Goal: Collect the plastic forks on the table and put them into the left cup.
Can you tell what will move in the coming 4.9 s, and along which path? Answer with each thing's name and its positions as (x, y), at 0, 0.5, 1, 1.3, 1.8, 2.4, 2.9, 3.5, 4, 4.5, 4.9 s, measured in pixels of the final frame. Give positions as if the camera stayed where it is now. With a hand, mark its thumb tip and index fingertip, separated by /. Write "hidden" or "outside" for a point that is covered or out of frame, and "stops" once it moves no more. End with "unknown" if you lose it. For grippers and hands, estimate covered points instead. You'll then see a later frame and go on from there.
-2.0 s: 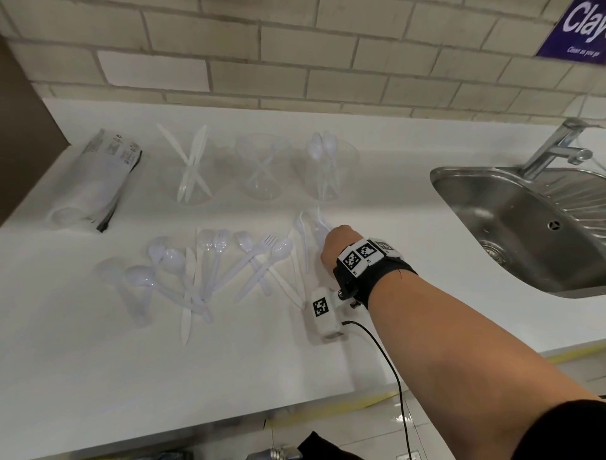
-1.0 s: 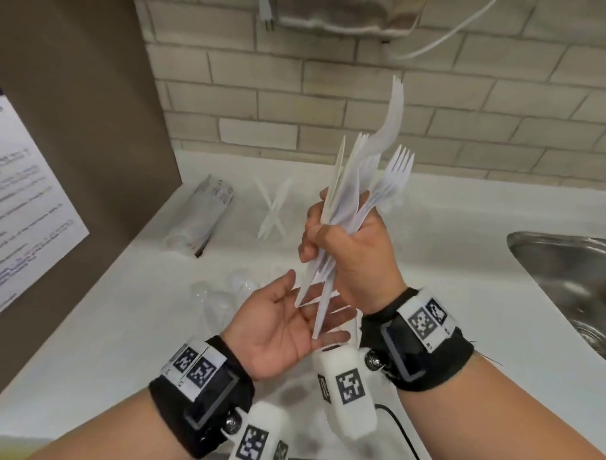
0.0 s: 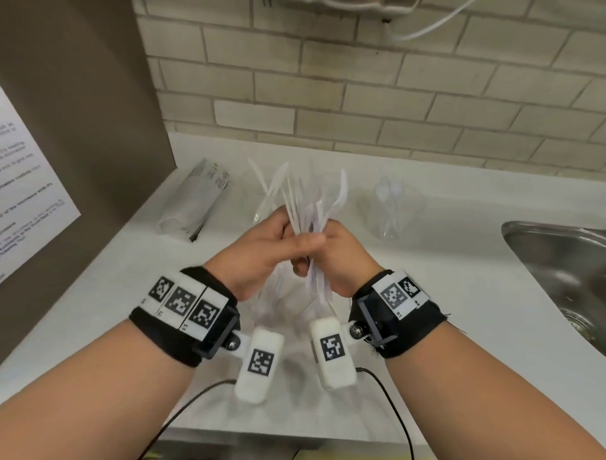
bunch of mixed plastic cutlery: (309, 223) (275, 214) (273, 207) (267, 207) (270, 210) (261, 217) (221, 228) (230, 226) (282, 221) (281, 216) (274, 215)
white plastic knife: hidden hidden hidden hidden (273, 204) (317, 164) (277, 139) (255, 180) hidden hidden hidden
small bunch of plastic forks: hidden hidden hidden hidden hidden hidden hidden hidden hidden (320, 152) (287, 190)
left hand: (319, 229)/(324, 219) (289, 196)/(292, 209) (288, 213)/(279, 215) (286, 214)/(280, 217) (286, 215)/(270, 214) (281, 218)/(275, 228) (233, 216)/(242, 216) (244, 216)/(252, 216) (297, 229)/(295, 228) (285, 225)/(274, 229) (276, 221)/(267, 214)
right hand: (290, 240)/(286, 246) (282, 233)/(297, 223) (287, 178)/(294, 166) (285, 197)/(285, 187) (268, 192)/(273, 201) (356, 117)/(347, 127) (295, 103)/(292, 114) (267, 155)/(262, 159) (277, 180)/(274, 189) (312, 132)/(309, 137) (269, 208)/(278, 208)

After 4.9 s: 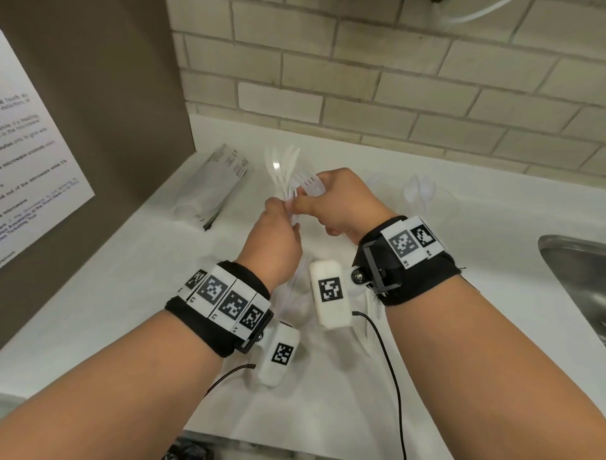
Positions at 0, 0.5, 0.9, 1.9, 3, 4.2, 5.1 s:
bunch of mixed plastic cutlery: (294, 211) (306, 204) (307, 203) (289, 198) (284, 209) (325, 204) (380, 223)
small bunch of plastic forks: (311, 186) (335, 157) (328, 162) (296, 170) (405, 113) hidden hidden
left hand: (296, 218)/(287, 209) (300, 221)/(293, 213) (304, 218)/(296, 210) (289, 220)/(283, 202) (303, 206)/(308, 212) (353, 216)/(336, 225) (395, 242)/(379, 228)
right hand: (289, 204)/(299, 204) (320, 146)/(316, 154) (308, 159)/(314, 169) (290, 171)/(293, 178) (393, 104)/(397, 93) (356, 151)/(344, 158) (378, 215)/(376, 205)

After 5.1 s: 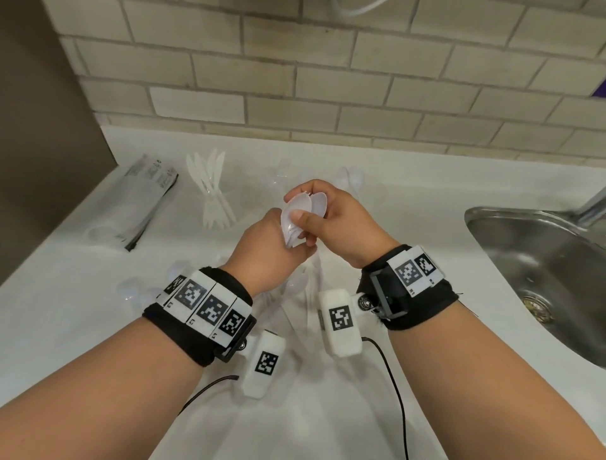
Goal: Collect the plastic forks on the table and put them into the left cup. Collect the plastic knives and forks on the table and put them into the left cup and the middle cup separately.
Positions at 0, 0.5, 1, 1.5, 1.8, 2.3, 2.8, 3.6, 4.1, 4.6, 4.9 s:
bunch of mixed plastic cutlery: (299, 220) (279, 208) (252, 203) (253, 200) (287, 190) (378, 145) (345, 193) hidden hidden hidden hidden
translucent plastic fork: hidden hidden (304, 142) (283, 183) hidden hidden hidden hidden hidden hidden hidden
large bunch of mixed plastic cutlery: (265, 299) (265, 299) (265, 299) (265, 299) (265, 299) (265, 299) (265, 299) (240, 300) (230, 276) (224, 271) (227, 267)
left hand: (316, 237)/(301, 225) (292, 212)/(302, 230) (263, 208)/(274, 213) (263, 204)/(271, 222) (301, 196)/(304, 213) (282, 315)/(279, 301) (150, 367)/(137, 360) (189, 311)/(185, 292) (192, 318)/(220, 311) (186, 323)/(227, 300) (194, 315)/(228, 289)
right hand: (294, 212)/(290, 203) (299, 181)/(287, 178) (334, 115)/(319, 108) (312, 155)/(305, 144) (275, 187)/(273, 165) (402, 118)/(393, 112) (351, 163)/(363, 146) (270, 283)/(283, 289) (211, 318)/(235, 278) (222, 306)/(230, 273) (226, 292)/(231, 267)

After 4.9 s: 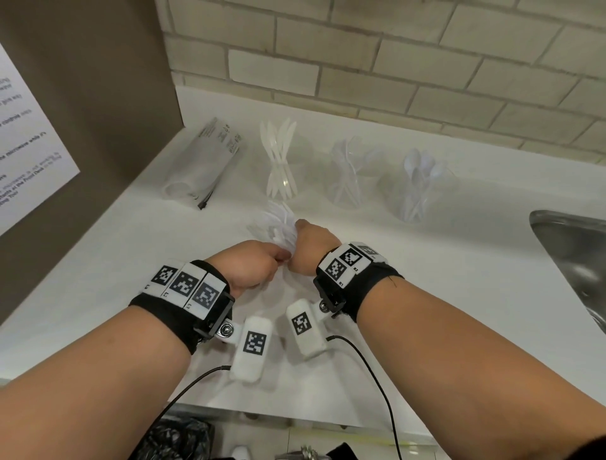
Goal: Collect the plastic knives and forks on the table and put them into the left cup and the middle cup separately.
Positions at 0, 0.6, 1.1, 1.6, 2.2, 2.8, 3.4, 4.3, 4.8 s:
large bunch of mixed plastic cutlery: (282, 237) (289, 232) (369, 132) (333, 129) (322, 145) (293, 183) (266, 185) (260, 176) (274, 181)
left hand: (265, 276)/(294, 257) (262, 169)/(289, 174) (230, 167)/(273, 184) (273, 206)/(304, 219) (279, 191)/(311, 194) (313, 188)/(315, 190) (292, 185)/(291, 182) (275, 195)/(266, 182) (287, 203)/(277, 189)
right hand: (292, 260)/(296, 237) (284, 265)/(276, 234) (335, 151)/(339, 123) (289, 151)/(300, 136) (279, 173)/(294, 153) (275, 235)/(267, 222) (259, 273)/(257, 255) (302, 158)/(305, 141) (287, 148)/(298, 155)

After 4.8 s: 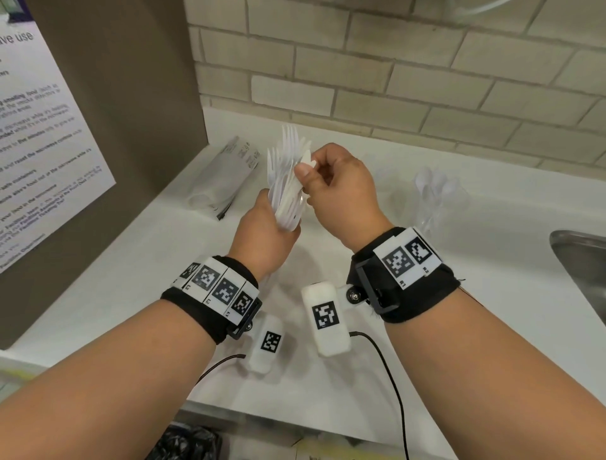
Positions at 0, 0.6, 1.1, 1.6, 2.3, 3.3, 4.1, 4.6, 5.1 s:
large bunch of mixed plastic cutlery: (286, 194) (279, 196) (270, 198) (277, 197) (285, 190) (267, 196) (267, 197) (275, 201) (243, 208)
bunch of white plastic knives: (303, 166) (314, 156) (290, 151) (302, 150) (313, 134) (297, 166) (300, 168) (321, 132) (379, 100)
left hand: (298, 215)/(290, 202) (293, 214)/(281, 195) (284, 214)/(270, 202) (292, 214)/(282, 202) (297, 205)/(285, 195) (289, 207)/(284, 189) (289, 208)/(301, 204) (294, 213)/(282, 193) (268, 206)/(271, 207)
right hand: (298, 165)/(308, 171) (329, 118)/(326, 119) (298, 125)/(298, 126) (283, 139)/(276, 111) (294, 103)/(289, 109) (282, 181)/(270, 180) (283, 188)/(282, 195) (303, 127)/(308, 136) (399, 67)/(391, 69)

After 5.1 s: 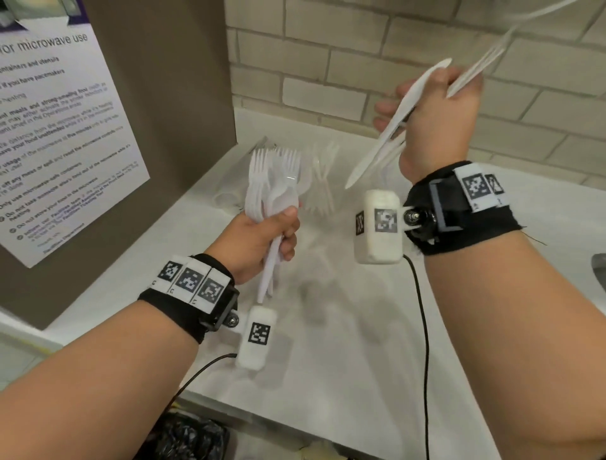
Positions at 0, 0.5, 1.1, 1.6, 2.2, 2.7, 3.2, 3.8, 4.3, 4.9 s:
large bunch of mixed plastic cutlery: (272, 211) (244, 206) (252, 205) (293, 208) (325, 230) (329, 228) (321, 227) (324, 217) (319, 216) (319, 202)
bunch of white plastic knives: (421, 109) (359, 79) (326, 165) stops
bunch of plastic forks: hidden hidden hidden hidden (411, 175) (378, 201) (378, 200) (378, 192) (413, 158) (375, 185)
left hand: (297, 210)/(300, 211) (262, 201)/(270, 202) (270, 203)/(279, 203) (313, 206)/(324, 209) (349, 224)/(363, 228) (353, 222)/(370, 233) (338, 218)/(352, 230) (349, 212)/(353, 220) (338, 219)/(332, 228) (335, 218)/(312, 193)
right hand: (443, 75)/(435, 77) (346, 72)/(345, 63) (328, 142)/(346, 123) (316, 164)/(311, 196) (421, 155)/(406, 156) (349, 198)/(344, 189) (351, 188)/(354, 197) (344, 195)/(349, 196) (399, 148)/(395, 141) (341, 199)/(339, 202)

